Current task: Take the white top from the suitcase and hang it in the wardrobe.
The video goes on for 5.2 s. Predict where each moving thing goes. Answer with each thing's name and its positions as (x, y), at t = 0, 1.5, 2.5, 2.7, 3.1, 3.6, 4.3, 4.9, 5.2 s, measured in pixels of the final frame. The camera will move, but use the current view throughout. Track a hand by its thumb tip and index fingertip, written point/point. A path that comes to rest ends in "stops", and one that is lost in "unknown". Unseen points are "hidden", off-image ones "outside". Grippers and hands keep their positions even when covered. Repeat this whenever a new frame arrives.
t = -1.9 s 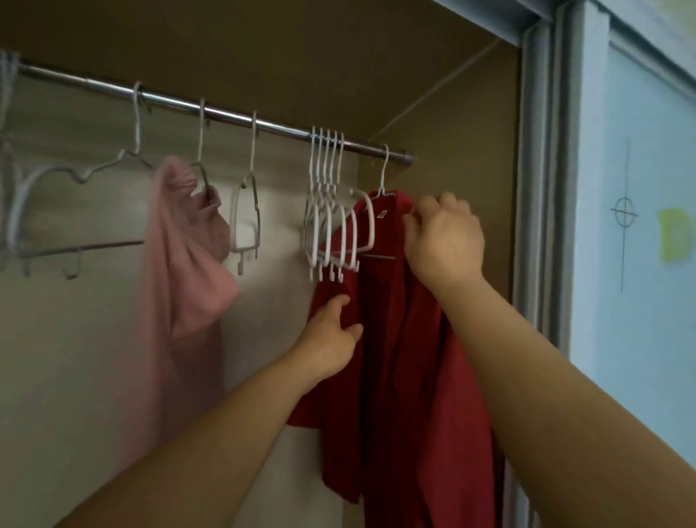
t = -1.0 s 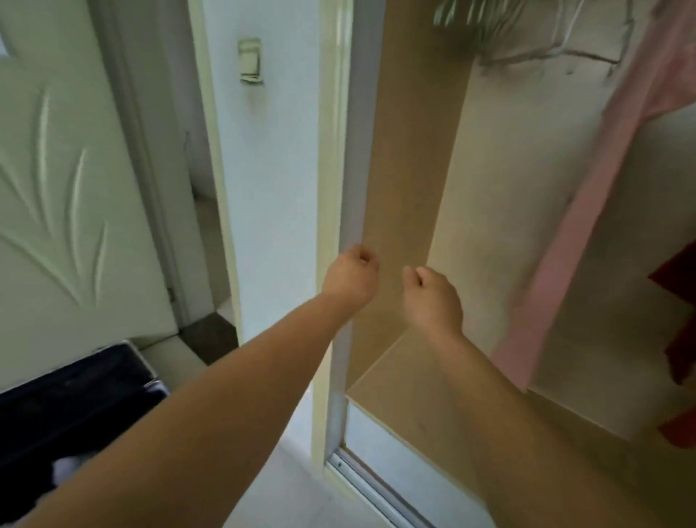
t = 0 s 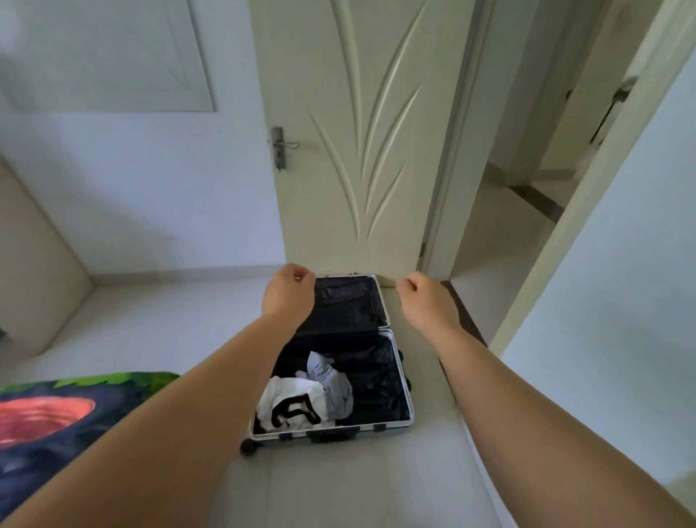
white top with black trim: (294, 405) (293, 414) (330, 261) (333, 229) (365, 207) (397, 226) (673, 447) hidden hidden
left hand: (309, 273)/(314, 278) (281, 365)/(282, 365) (300, 229)/(306, 226) (311, 175)/(313, 177) (360, 153)/(358, 144) (400, 172)/(392, 174) outside unknown
right hand: (402, 278)/(402, 296) (305, 401)/(301, 397) (343, 218)/(336, 214) (385, 189)/(378, 189) (412, 121)/(401, 124) (489, 142)/(484, 157) outside unknown

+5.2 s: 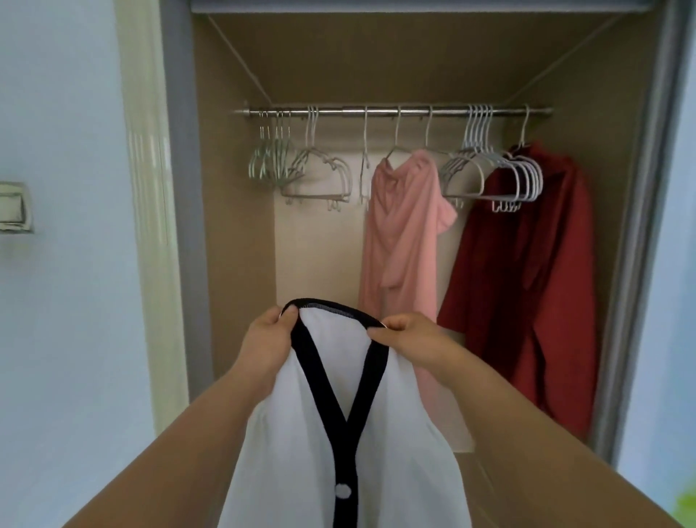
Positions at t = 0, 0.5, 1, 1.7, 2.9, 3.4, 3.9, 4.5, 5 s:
white top with black trim: (344, 435) (313, 340) (314, 315) (320, 315) (315, 412) (349, 478) outside (273, 520) (307, 483)
white hanger: (364, 174) (364, 174) (364, 174) (369, 157) (364, 330) (380, 379) (402, 425) (403, 446) (376, 453)
left hand: (295, 307)/(307, 319) (311, 261)/(319, 276) (317, 242)/(320, 253) (319, 245)/(322, 258) (335, 311)/(339, 322) (311, 368)/(315, 363) (324, 406)/(320, 424) (279, 381)/(282, 385) (345, 375)/(339, 392)
right hand: (367, 332)/(373, 343) (364, 236)/(359, 237) (371, 169)/(380, 175) (375, 149)/(373, 149) (372, 316)/(369, 323) (368, 361)/(379, 361) (381, 400)/(386, 399) (395, 395)/(388, 407) (364, 408)/(362, 420)

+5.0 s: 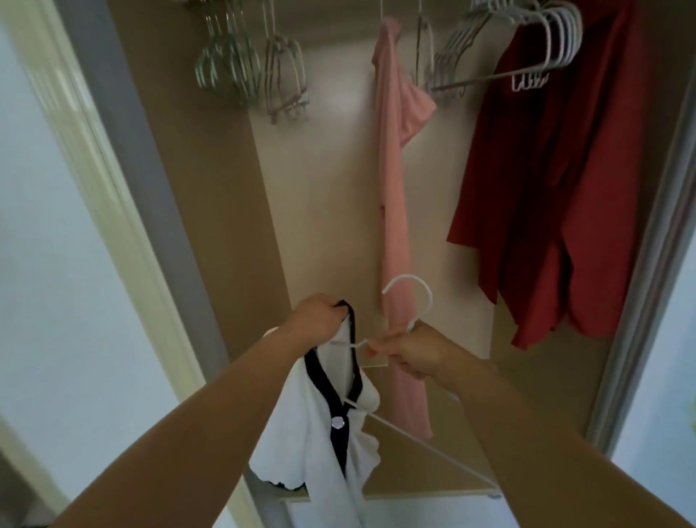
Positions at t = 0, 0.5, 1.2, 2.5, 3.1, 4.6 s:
white top with black trim: (315, 419) (347, 417) (333, 406) (283, 385) (327, 388) (364, 372)
white hanger: (386, 381) (402, 357) (388, 288) (270, 265) (300, 272) (362, 254)
left hand: (344, 308)/(339, 327) (386, 310)/(381, 315) (376, 259)/(368, 271) (246, 242)/(252, 247) (281, 256)/(285, 260) (291, 250)/(295, 249)
right hand: (368, 341)/(366, 353) (394, 297)/(403, 317) (397, 340)/(402, 346) (405, 313)/(403, 310) (415, 249)/(407, 249) (442, 225)/(435, 238)

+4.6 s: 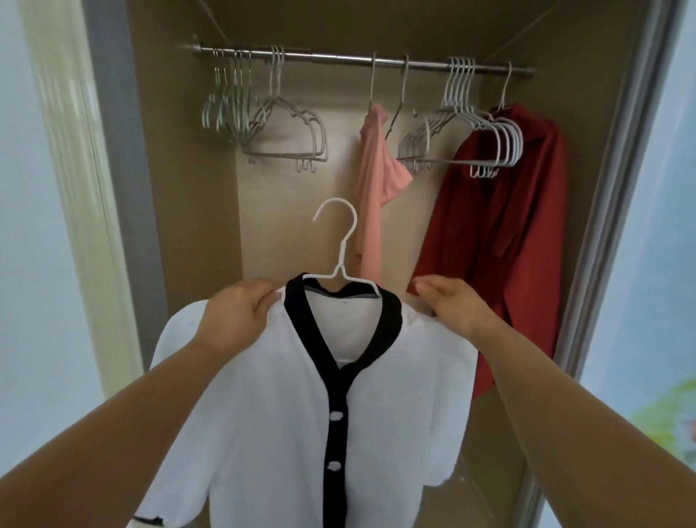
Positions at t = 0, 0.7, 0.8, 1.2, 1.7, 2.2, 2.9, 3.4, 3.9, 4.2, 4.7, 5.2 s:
white top with black trim: (332, 414) (359, 411) (356, 411) (387, 395) (426, 376) (535, 395) (531, 305) (493, 241) (494, 256) (488, 257) (495, 255) (462, 197)
white hanger: (340, 299) (351, 293) (355, 293) (387, 276) (398, 256) (501, 256) (484, 183) (438, 129) (443, 172) (436, 168) (432, 160) (422, 87)
beige hanger: (408, 134) (408, 134) (408, 134) (408, 134) (408, 134) (408, 134) (408, 134) (407, 137) (407, 141) (403, 140) (396, 141) (391, 137)
left hand: (275, 289)/(277, 288) (271, 290)/(272, 301) (275, 287)/(276, 296) (310, 269)/(302, 281) (330, 263)/(326, 277) (430, 269)/(424, 285) (446, 207)/(450, 175) (426, 179)/(432, 154) (418, 191)/(432, 174) (414, 189)/(426, 177) (401, 199)/(412, 190) (402, 191)/(411, 192)
right hand: (412, 281)/(405, 292) (419, 302)/(441, 323) (425, 308)/(451, 326) (462, 290)/(491, 314) (483, 271)/(493, 284) (604, 269)/(614, 282) (539, 184)/(552, 184) (472, 120)/(492, 105) (478, 165)/(495, 161) (476, 162)/(487, 160) (469, 144)/(492, 134) (456, 77)/(469, 66)

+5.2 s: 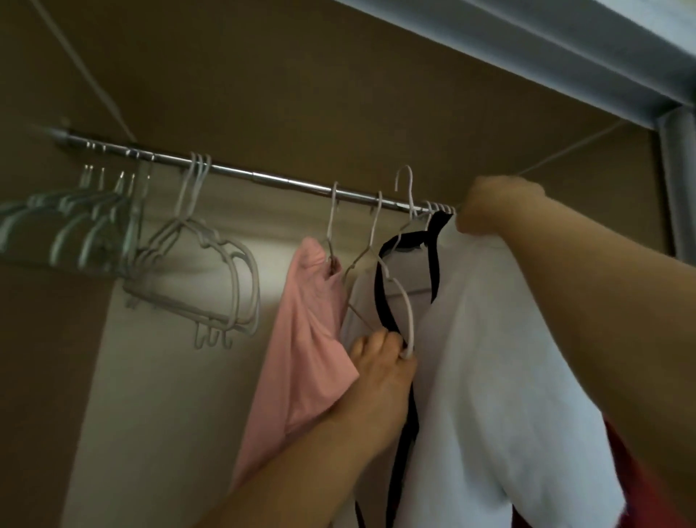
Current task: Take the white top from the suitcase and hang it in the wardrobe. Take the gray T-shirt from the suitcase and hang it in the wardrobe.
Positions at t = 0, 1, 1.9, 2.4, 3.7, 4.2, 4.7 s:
white top with black trim: (468, 381) (447, 435) (457, 518) (457, 518) hidden hidden hidden
white hanger: (412, 226) (408, 258) (494, 278) hidden hidden hidden hidden
beige hanger: (378, 296) (384, 300) (464, 311) hidden hidden hidden hidden
left hand: (394, 386)/(403, 383) (400, 389)/(426, 362) outside/(437, 520) unknown
right hand: (464, 219)/(475, 209) (490, 285)/(466, 267) (449, 371)/(428, 361) unknown

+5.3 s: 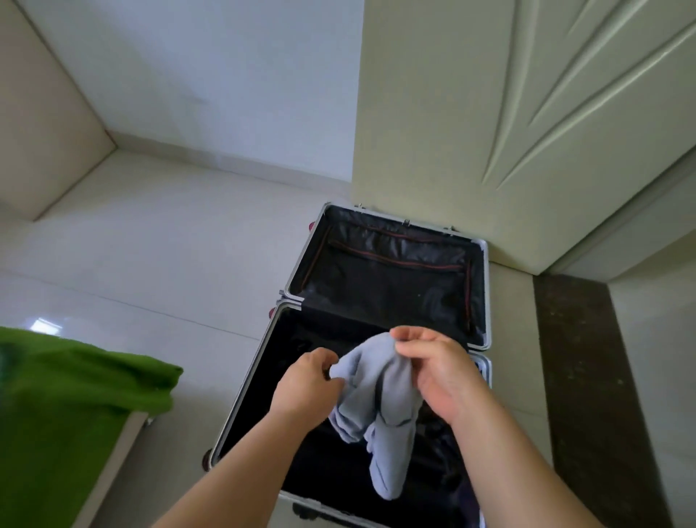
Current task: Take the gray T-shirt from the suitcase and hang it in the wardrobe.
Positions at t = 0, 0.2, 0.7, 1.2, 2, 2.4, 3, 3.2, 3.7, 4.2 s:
gray T-shirt: (378, 403) (450, 371) hidden hidden hidden hidden hidden hidden hidden hidden
left hand: (341, 377)/(340, 359) (388, 333)/(387, 343) unknown
right hand: (394, 351)/(389, 339) (481, 240)/(486, 204) unknown

